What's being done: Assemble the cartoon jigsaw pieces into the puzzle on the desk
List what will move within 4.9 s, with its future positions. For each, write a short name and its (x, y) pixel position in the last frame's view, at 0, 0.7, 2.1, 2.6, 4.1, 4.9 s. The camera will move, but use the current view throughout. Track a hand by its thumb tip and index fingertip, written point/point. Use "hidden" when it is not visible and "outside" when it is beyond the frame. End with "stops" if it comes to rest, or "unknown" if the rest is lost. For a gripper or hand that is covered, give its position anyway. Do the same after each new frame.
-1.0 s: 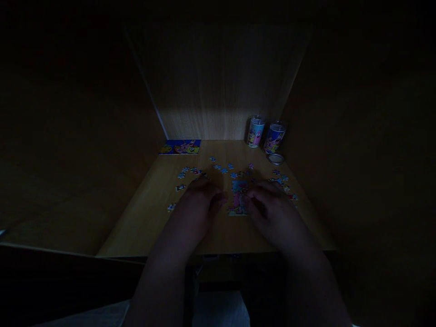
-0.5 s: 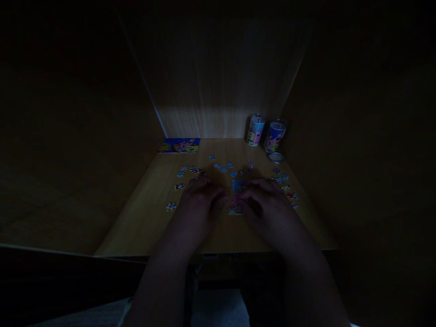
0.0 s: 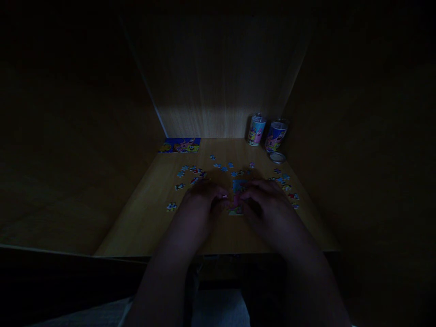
pink jigsaw piece: (225, 197) (231, 202) stops
left hand: (226, 202)/(229, 201) (229, 203)/(235, 205) (230, 204)/(238, 207) (228, 201)/(235, 198) (232, 204)/(239, 206) (231, 204)/(234, 204)

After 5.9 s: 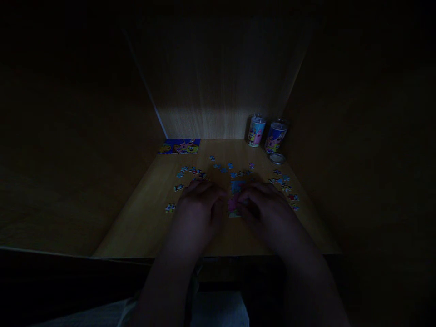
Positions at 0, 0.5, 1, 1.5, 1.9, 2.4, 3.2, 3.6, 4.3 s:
pink jigsaw piece: hidden (211, 198) (211, 198) (213, 200) (214, 200) (214, 200) (225, 201) (228, 203) (229, 203)
left hand: (218, 198)/(228, 202) (244, 234)/(266, 235) unknown

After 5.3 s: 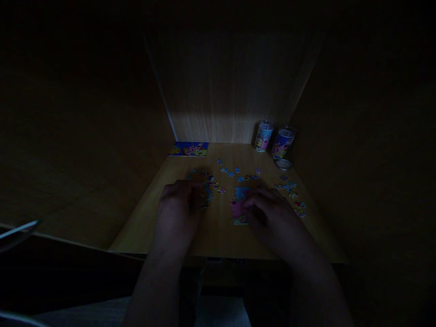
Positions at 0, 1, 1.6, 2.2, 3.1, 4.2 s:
pink and blue jigsaw piece with cartoon eyes: (258, 172) (258, 172) (258, 172) (258, 172) (251, 166) (240, 192)
left hand: (196, 192)/(202, 188) (216, 195)/(221, 192) (218, 197)/(222, 196) (249, 172)/(252, 175) (250, 168)/(254, 162) (240, 192)/(241, 191)
right hand: (250, 211)/(245, 212) (251, 208)/(245, 210) (255, 204)/(249, 207) (255, 207)/(246, 207) (261, 203)/(253, 203) (253, 204)/(251, 205)

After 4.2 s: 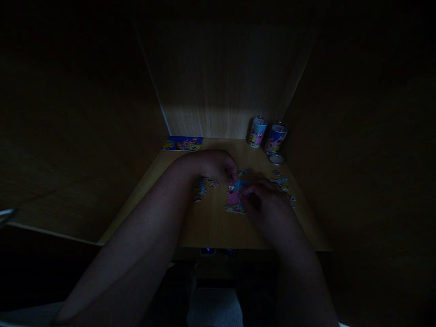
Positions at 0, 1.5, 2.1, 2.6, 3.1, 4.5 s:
light blue jigsaw piece: (224, 168) (224, 168) (224, 168) (224, 168) (224, 168) (233, 175)
left hand: (232, 186)/(234, 185) (231, 189)/(233, 187) (236, 174)/(235, 176) (232, 158)/(234, 162) (224, 163)/(223, 165) (231, 181)/(233, 180)

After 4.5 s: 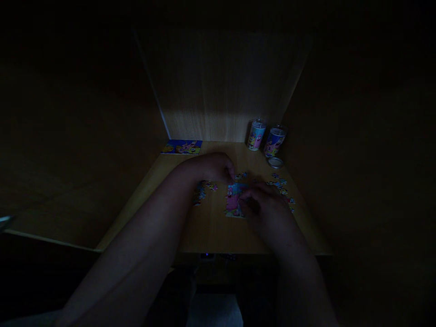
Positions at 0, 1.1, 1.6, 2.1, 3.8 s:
left hand: (230, 184)/(232, 184) (230, 164)/(232, 166) (219, 142)/(220, 144) (231, 165)/(232, 168) (151, 189)/(153, 190)
right hand: (244, 202)/(242, 204) (244, 200)/(240, 194) (237, 203)/(234, 198) (246, 199)/(241, 204) (259, 195)/(253, 196)

